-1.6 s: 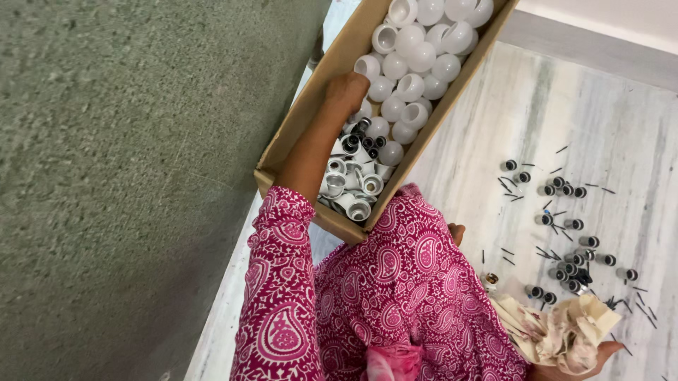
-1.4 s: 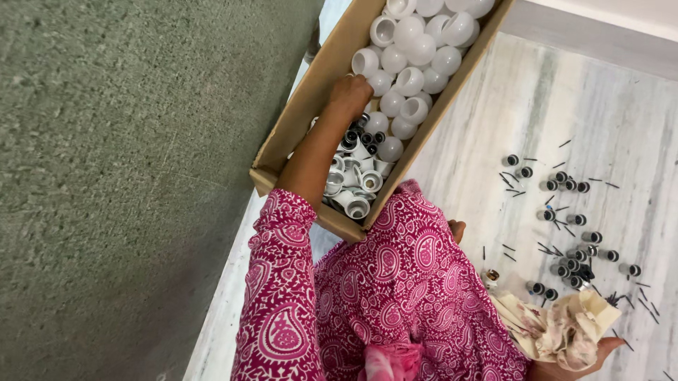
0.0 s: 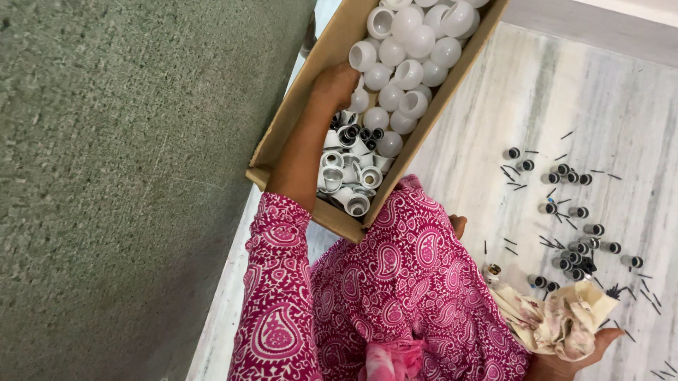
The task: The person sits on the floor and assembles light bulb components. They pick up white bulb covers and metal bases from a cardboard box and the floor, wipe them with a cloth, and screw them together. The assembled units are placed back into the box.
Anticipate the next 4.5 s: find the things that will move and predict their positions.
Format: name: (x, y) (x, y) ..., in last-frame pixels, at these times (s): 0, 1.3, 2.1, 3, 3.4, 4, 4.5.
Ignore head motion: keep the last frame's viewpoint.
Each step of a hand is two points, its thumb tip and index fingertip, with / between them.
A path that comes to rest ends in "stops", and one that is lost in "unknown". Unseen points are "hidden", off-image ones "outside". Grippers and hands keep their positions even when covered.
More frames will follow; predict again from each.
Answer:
cream patterned cloth: (559, 321) (552, 322) (548, 323) (449, 90) (464, 84) (450, 61) (460, 51)
translucent white bulb cover: (376, 120) (392, 68) hidden hidden hidden hidden hidden
translucent white bulb cover: (390, 144) (390, 144) hidden (385, 32) hidden hidden hidden
left hand: (345, 95)/(352, 83) (375, 112)/(376, 98) (393, 138)/(391, 129) (409, 50)/(404, 27) (375, 63)/(379, 56) outside (355, 49)/(353, 45)
right hand: (622, 335)/(584, 295) (616, 332)/(575, 301) (611, 336)/(577, 299) (459, 84)/(456, 67) (400, 108)/(403, 101) outside (391, 85)/(384, 70)

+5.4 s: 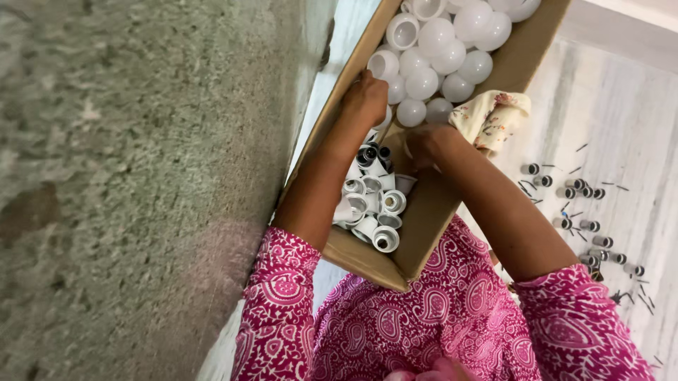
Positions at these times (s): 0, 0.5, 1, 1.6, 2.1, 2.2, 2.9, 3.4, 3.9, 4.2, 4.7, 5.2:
cream patterned cloth: (490, 119) (488, 121) (556, 49) (467, 103) (442, 111) (440, 112) (515, 55) (523, 79) (614, 164) (567, 241) (494, 250) (490, 266)
left hand: (373, 100)/(374, 94) (374, 103)/(375, 96) (376, 107)/(376, 101) (372, 104)/(371, 97) (371, 103)/(368, 94) (370, 103)/(368, 96) (372, 111)/(376, 88) (380, 97)/(384, 86) (365, 114)/(374, 89) (402, 78)/(411, 51) (447, 52)/(456, 31) (367, 89)/(374, 77)
right hand: (415, 165)/(409, 157) (430, 142)/(426, 134) (530, 50)/(533, 13) (395, 133)/(398, 131) (390, 132)/(394, 135) (388, 132)/(392, 135) (480, 25)/(507, 19) (529, 30)/(541, 27) (607, 127)/(598, 123) (600, 173)/(576, 170) (519, 193)/(500, 193) (526, 200)/(503, 197)

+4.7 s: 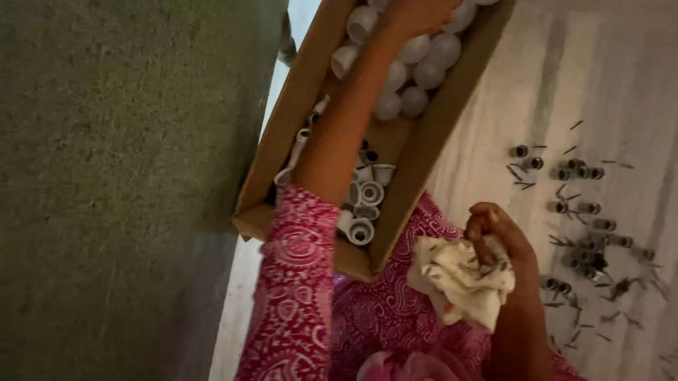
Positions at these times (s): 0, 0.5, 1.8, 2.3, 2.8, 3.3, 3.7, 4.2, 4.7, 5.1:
cream patterned cloth: (462, 278) (443, 304) (362, 354) (360, 357) (352, 363) (355, 370) (353, 374) stops
black and silver bulb base: (373, 161) (373, 161) (373, 161) (373, 161) (373, 161) (373, 161) (386, 156) stops
left hand: (431, 38)/(441, 13) (343, 90)/(351, 76) (332, 105)/(331, 104) (331, 106)/(330, 110) (390, 100)/(385, 98) (389, 124)/(389, 122) (380, 131)/(379, 132) (381, 121)/(387, 110) (344, 123)/(342, 111) (368, 127)/(368, 117)
right hand: (493, 214)/(474, 211) (485, 232)/(462, 226) (346, 299)/(323, 295) (342, 300)/(320, 295) (341, 307)/(317, 299) (343, 314)/(321, 306) stops

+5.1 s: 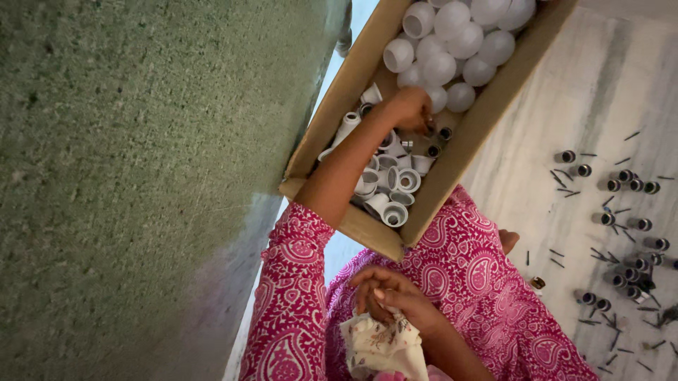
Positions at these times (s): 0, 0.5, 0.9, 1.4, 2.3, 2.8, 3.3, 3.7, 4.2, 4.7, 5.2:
cream patterned cloth: (381, 346) (386, 343) (385, 340) (389, 337) (391, 340) (389, 340) (388, 336) (387, 333) stops
left hand: (417, 127)/(417, 118) (407, 115)/(405, 115) (432, 129)/(433, 124) (390, 109)/(391, 108) (410, 100)/(411, 95) (389, 105)/(391, 96) (378, 111)/(377, 110) (381, 110)/(379, 111) (383, 108)/(382, 111) (410, 123)/(415, 122) (409, 103)/(410, 102)

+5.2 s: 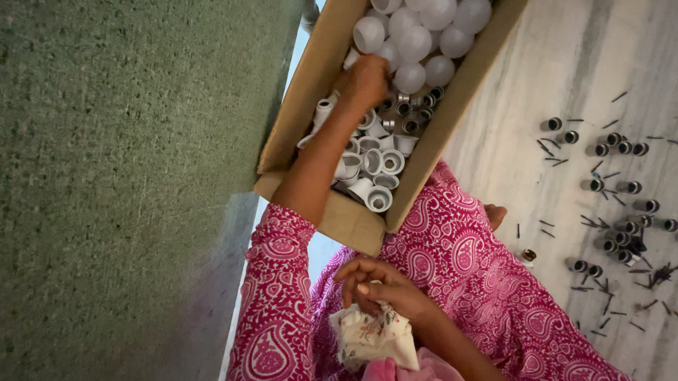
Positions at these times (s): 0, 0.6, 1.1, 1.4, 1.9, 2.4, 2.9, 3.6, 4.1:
left hand: (384, 78)/(384, 76) (364, 77)/(370, 70) (356, 75)/(356, 74) (358, 72)/(358, 76) (370, 84)/(372, 73) (391, 113)/(406, 101) (397, 111)/(399, 104) (339, 103)/(339, 91) (358, 87)/(360, 82)

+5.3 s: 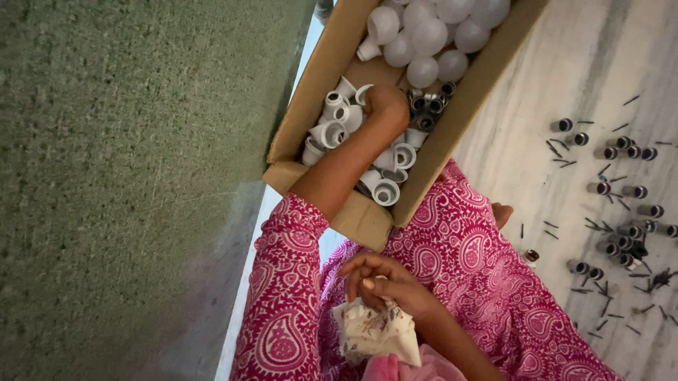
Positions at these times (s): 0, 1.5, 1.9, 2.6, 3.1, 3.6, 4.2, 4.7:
white plastic bulb housing: (366, 96) (390, 118) stops
left hand: (392, 107)/(392, 108) (378, 60)/(376, 49) (379, 80)/(377, 67) (375, 106)/(368, 96) (379, 101)/(371, 88) (377, 98)/(373, 89) (372, 97)/(372, 90) (400, 109)/(387, 88)

